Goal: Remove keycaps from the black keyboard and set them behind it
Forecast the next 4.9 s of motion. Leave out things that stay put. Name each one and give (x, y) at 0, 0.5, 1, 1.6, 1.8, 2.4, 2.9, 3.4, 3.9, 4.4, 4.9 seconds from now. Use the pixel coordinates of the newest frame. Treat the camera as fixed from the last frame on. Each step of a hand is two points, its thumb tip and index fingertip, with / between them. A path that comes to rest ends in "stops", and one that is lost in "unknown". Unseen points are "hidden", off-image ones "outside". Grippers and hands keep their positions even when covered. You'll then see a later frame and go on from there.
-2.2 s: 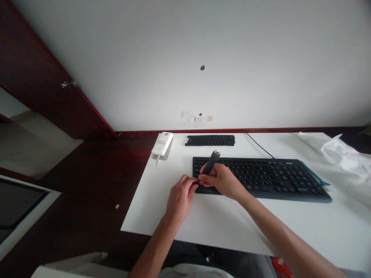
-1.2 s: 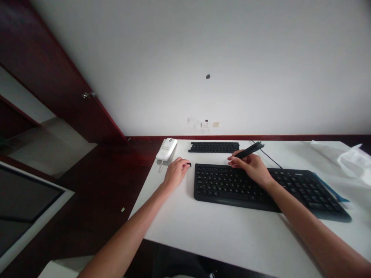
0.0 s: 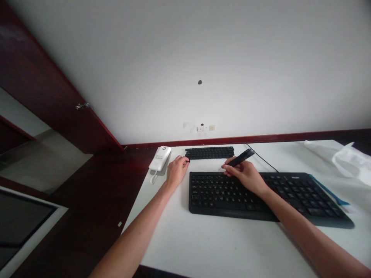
black keycap puller tool: (239, 159) (241, 159) (229, 164) (224, 169) (224, 169) (231, 164) (230, 165) (230, 165) (229, 164) (233, 163) (218, 173)
left hand: (188, 163)/(189, 162) (187, 163)/(188, 158) (209, 173)/(207, 168) (209, 174)/(203, 182) (209, 175)/(203, 184) (187, 164)/(185, 172) (188, 164)/(188, 166) (186, 164)/(189, 165) (186, 166)/(188, 165) (196, 177)/(198, 177) (201, 215)/(202, 202)
right hand: (224, 166)/(226, 165) (225, 164)/(225, 164) (221, 166)/(219, 163) (216, 171)/(214, 167) (217, 171)/(213, 168) (223, 163)/(221, 164) (222, 164)/(220, 165) (222, 164)/(220, 166) (221, 164)/(219, 166) (226, 162)/(223, 162) (210, 182)/(210, 175)

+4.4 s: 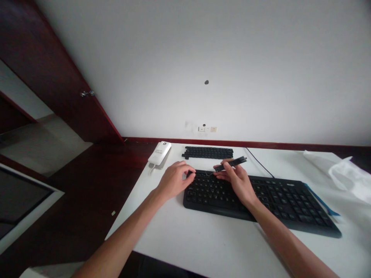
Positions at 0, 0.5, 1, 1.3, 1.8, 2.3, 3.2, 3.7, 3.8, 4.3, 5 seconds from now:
black keycap puller tool: (231, 164) (216, 171) (211, 175) (208, 175) (199, 183) (208, 183) (219, 167) stops
black keycap: hidden hidden hidden hidden hidden (196, 201) (191, 199) (195, 162) (196, 161) (194, 162) (192, 159)
left hand: (193, 174)/(196, 174) (195, 210)/(197, 198) (194, 209)/(196, 198) (194, 210)/(197, 202) (191, 215)/(199, 198) (192, 216)/(198, 199) (193, 202)/(194, 198) (194, 164)/(193, 161) (195, 163)/(194, 160) (193, 164)/(194, 157) (191, 160)/(191, 158)
right hand: (225, 162)/(222, 162) (207, 179)/(207, 173) (202, 185)/(202, 179) (200, 186)/(199, 181) (194, 197)/(193, 195) (201, 194)/(197, 195) (210, 175)/(208, 174) stops

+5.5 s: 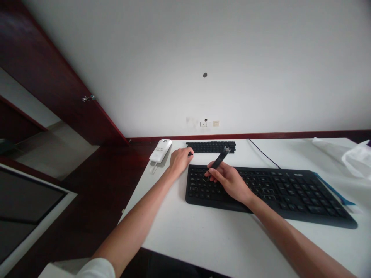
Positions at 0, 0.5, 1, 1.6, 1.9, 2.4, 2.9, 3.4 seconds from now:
black keycap puller tool: (220, 159) (220, 159) (220, 159) (220, 159) (220, 159) (219, 163) (215, 168) (212, 169)
left hand: (192, 156)/(193, 154) (192, 156)/(193, 151) (190, 156)/(189, 147) (188, 156)/(188, 147) (200, 160)/(199, 159) (203, 208)/(203, 193) stops
right hand: (210, 168)/(208, 169) (210, 168)/(209, 169) (210, 169)/(208, 168) (210, 169)/(209, 168) (210, 168)/(209, 169) (208, 173)/(207, 172) (206, 178)/(205, 181) (204, 180)/(203, 181)

